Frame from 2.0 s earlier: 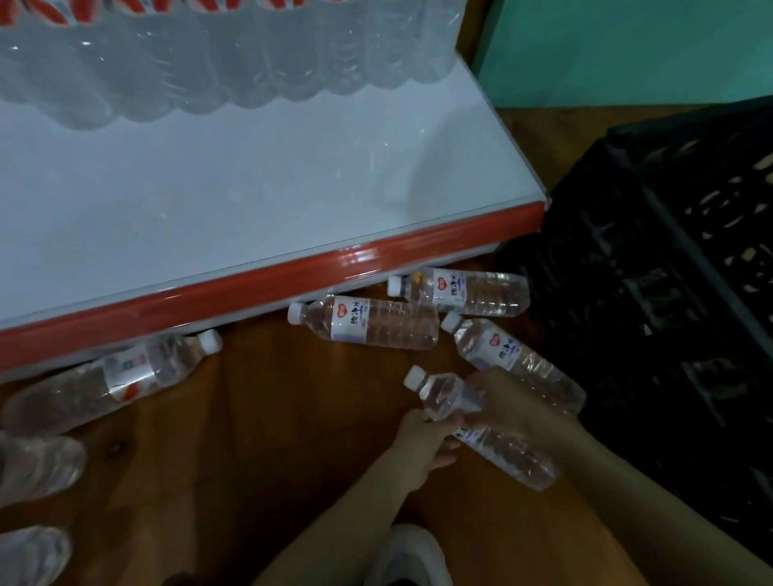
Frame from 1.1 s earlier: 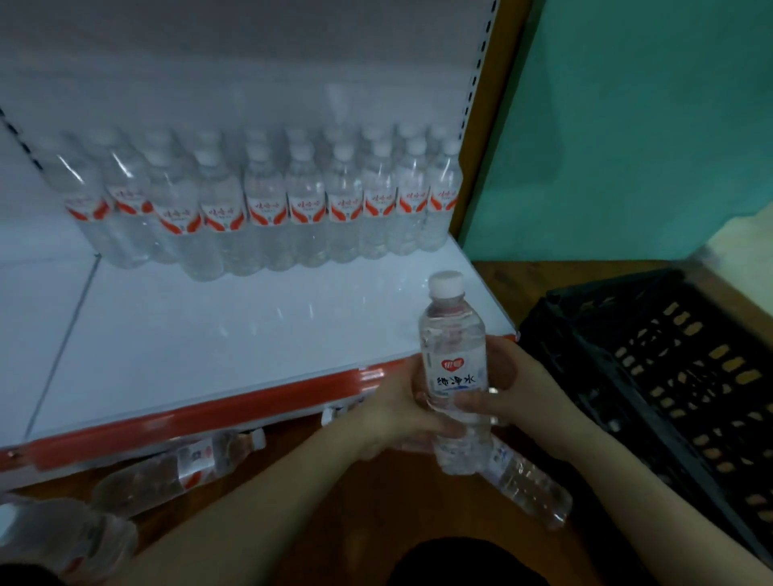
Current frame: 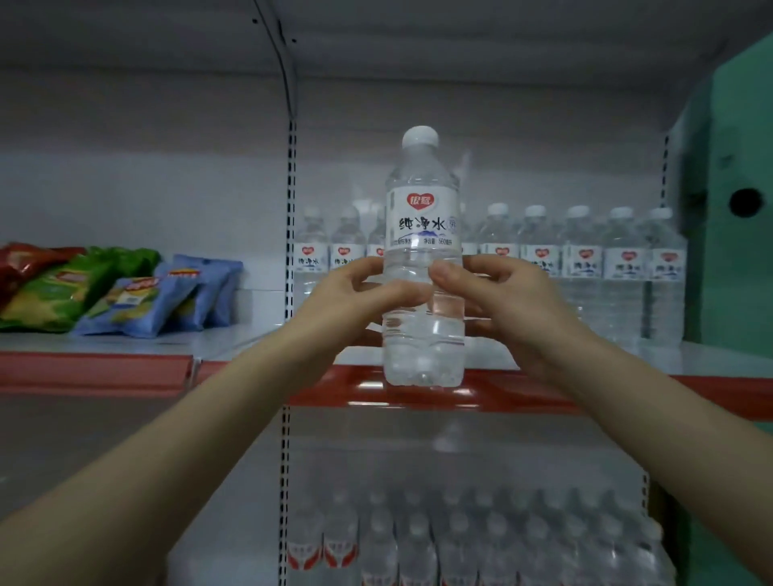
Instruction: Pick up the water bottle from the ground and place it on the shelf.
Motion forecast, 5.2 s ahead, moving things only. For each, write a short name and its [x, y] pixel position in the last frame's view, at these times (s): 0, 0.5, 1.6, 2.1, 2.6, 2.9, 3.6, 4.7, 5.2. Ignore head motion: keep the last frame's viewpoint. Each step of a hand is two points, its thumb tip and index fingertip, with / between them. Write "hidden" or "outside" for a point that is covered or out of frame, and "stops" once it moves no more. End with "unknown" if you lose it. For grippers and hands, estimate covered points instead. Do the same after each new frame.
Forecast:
clear water bottle with heart logo label: [423, 260] [407, 271] [415, 276] [416, 276] [416, 264] stops
left hand: [444, 302]/[421, 265] [415, 298]/[411, 282] [418, 315]/[411, 303] [419, 311]/[405, 315] [441, 277]/[434, 271] [490, 334]/[498, 323] outside unknown
right hand: [433, 274]/[426, 268] [409, 275]/[407, 267] [419, 308]/[440, 315] [422, 309]/[437, 325] [442, 283]/[441, 291] [497, 337]/[493, 342] outside outside outside

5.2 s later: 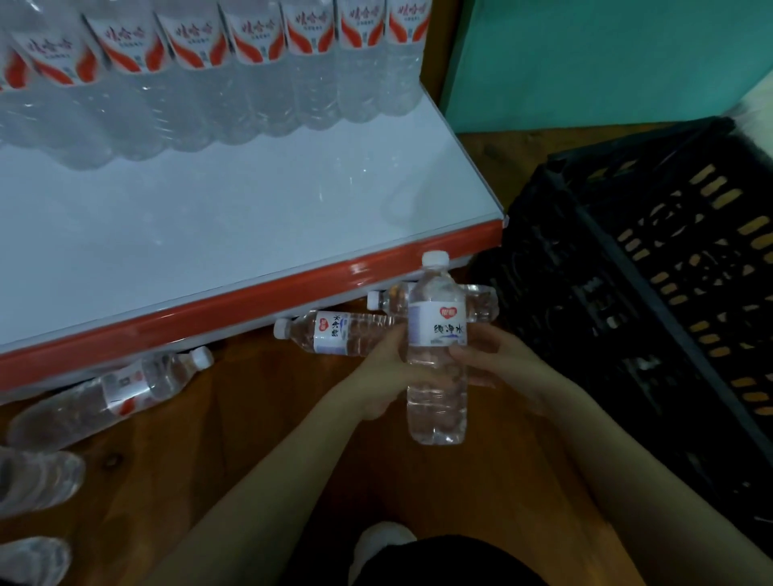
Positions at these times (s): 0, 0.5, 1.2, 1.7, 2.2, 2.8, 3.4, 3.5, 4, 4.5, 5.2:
clear water bottle with heart logo label: [437, 350] [429, 267] hidden hidden hidden hidden hidden hidden hidden hidden hidden
left hand: [451, 391]/[441, 329] [426, 325]/[431, 236] unknown
right hand: [447, 354]/[442, 330] [429, 305]/[426, 232] unknown

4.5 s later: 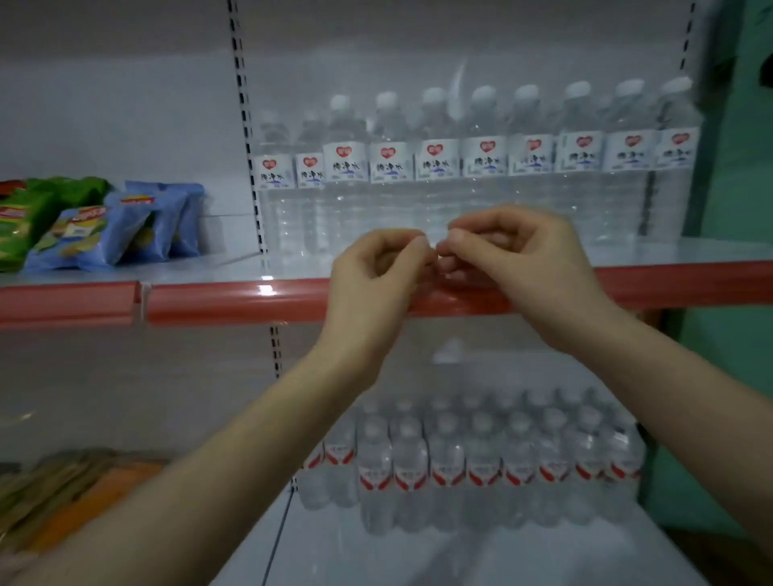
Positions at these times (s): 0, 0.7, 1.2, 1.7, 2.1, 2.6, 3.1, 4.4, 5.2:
clear water bottle with heart logo label: outside outside outside outside outside outside outside [284, 165] [304, 190]
left hand: [424, 242]/[433, 242] outside outside outside outside outside outside/[553, 520] [287, 207]/[283, 174] [303, 229]/[312, 207]
right hand: [447, 238]/[447, 234] outside outside outside outside outside outside/[580, 574] [279, 189]/[280, 176] [304, 216]/[317, 222]

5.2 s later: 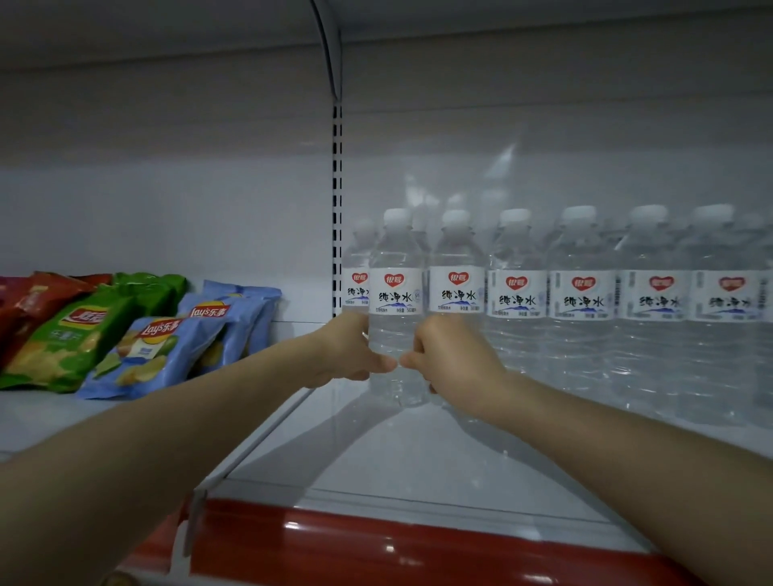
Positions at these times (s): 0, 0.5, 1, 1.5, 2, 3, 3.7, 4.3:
left hand: [395, 365]/[407, 337] [396, 359]/[394, 353] [487, 359]/[467, 367] outside unknown
right hand: [399, 351]/[414, 359] [402, 354]/[425, 366] [472, 353]/[477, 378] outside unknown

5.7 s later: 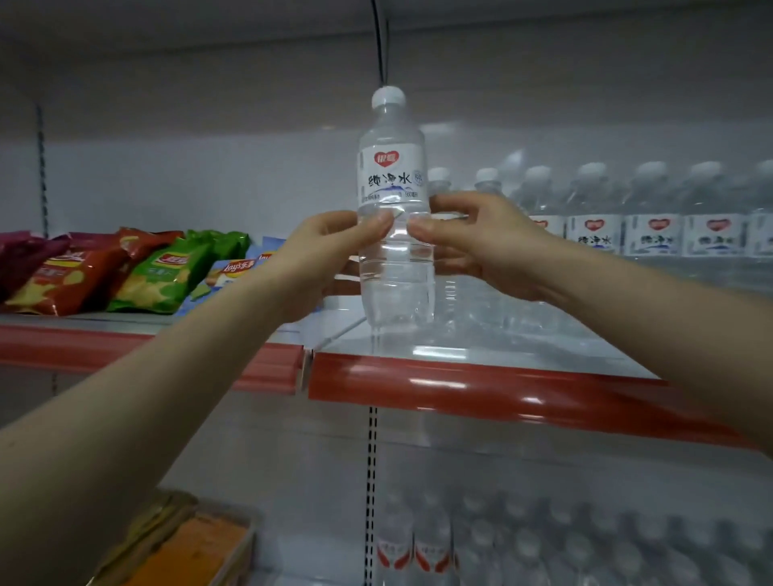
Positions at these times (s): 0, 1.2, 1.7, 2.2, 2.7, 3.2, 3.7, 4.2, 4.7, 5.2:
clear water bottle with heart logo label: [395, 211] [391, 250] [391, 253] [393, 245] [393, 245] hidden hidden hidden hidden hidden
left hand: [393, 216]/[398, 229] [390, 299]/[393, 282] [390, 299]/[391, 287] [387, 268]/[378, 274] [391, 390]/[405, 400] outside outside outside outside outside
right hand: [404, 226]/[405, 209] [401, 298]/[411, 300] [396, 294]/[408, 303] [405, 298]/[413, 317] [399, 392]/[389, 392] outside outside outside outside outside

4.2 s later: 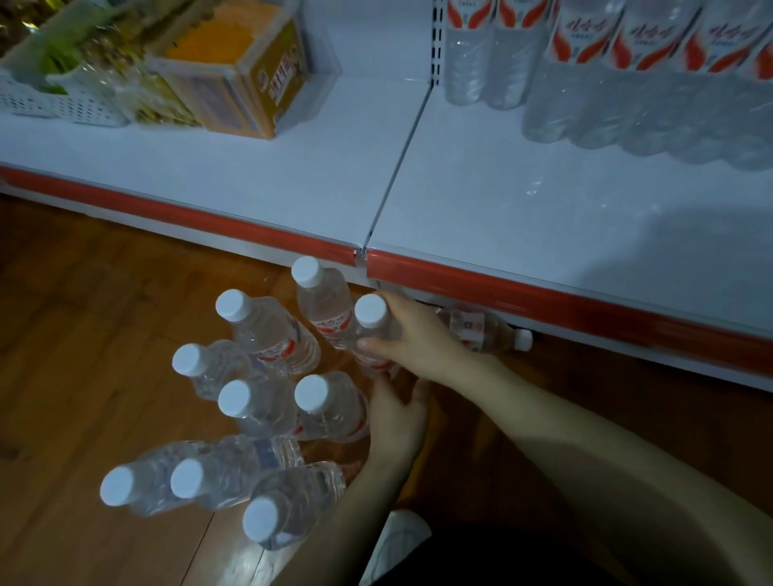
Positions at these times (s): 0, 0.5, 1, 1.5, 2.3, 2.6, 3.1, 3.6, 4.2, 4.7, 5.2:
clear water bottle with red swoosh label: [377, 338] [467, 274] [648, 160] [514, 75] [521, 26] stops
clear water bottle with red swoosh label: [325, 303] [325, 303] [325, 303] [325, 303] [325, 303] [325, 303] [325, 303] [325, 303] [329, 314] [354, 257] [412, 116]
left hand: [428, 375]/[408, 356] [461, 329]/[427, 319] [582, 253]/[557, 188] [497, 158]/[499, 100] [512, 106]/[505, 57] [511, 97]/[505, 54] [500, 92]/[480, 96] [431, 190]/[425, 191] [326, 281]/[339, 263] [350, 150]/[346, 120] [418, 187]/[404, 122]
right hand: [354, 339]/[357, 294] [458, 240]/[451, 196] [658, 23]/outside [487, 169]/[499, 125] [498, 113]/[514, 131] [505, 105]/[509, 133] [499, 129]/[501, 137] [438, 218]/[438, 213] [328, 316]/[333, 277] [339, 269]/[352, 231] [406, 121]/[411, 100]

